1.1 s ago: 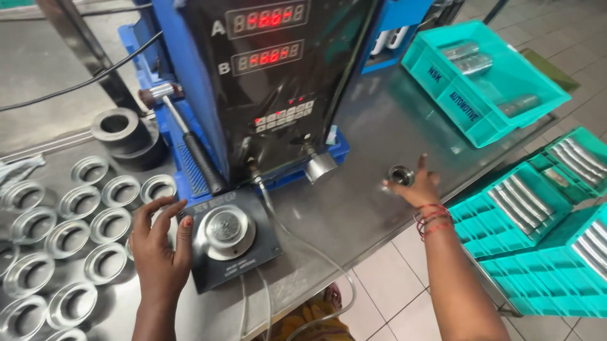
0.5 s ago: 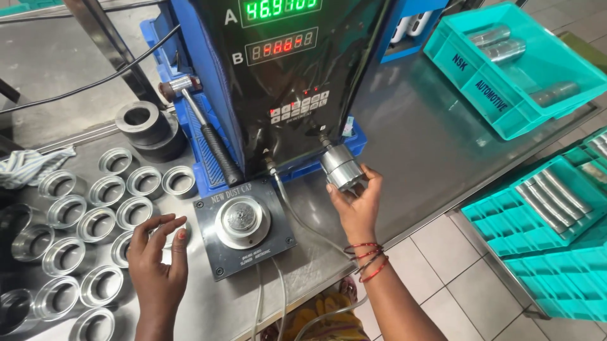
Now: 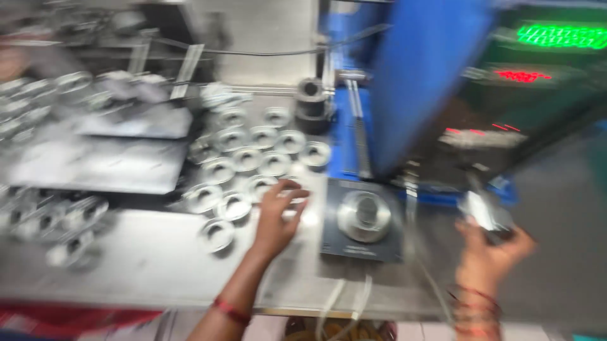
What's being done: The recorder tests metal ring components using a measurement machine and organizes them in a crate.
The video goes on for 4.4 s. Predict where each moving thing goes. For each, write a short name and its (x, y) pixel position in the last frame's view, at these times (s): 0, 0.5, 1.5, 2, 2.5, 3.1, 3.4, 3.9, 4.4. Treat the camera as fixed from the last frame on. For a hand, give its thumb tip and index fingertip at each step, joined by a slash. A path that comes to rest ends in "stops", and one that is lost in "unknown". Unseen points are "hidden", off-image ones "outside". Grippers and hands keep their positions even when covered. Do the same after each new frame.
shiny metal ring cap: (492, 223) (492, 221) (492, 216) (460, 245) (364, 211) (364, 214) (377, 218) (372, 213) (291, 198)
shiny metal ring cap: (366, 212) (366, 212) (378, 211) (377, 208) (283, 232) (258, 243) stops
left hand: (306, 204)/(309, 195) (320, 211)/(320, 205) (381, 224)/(370, 184) (383, 234)/(380, 174) (299, 249)/(285, 206) (376, 242)/(364, 190) (299, 176)/(297, 162) (381, 244)/(366, 184) (315, 213)/(280, 174)

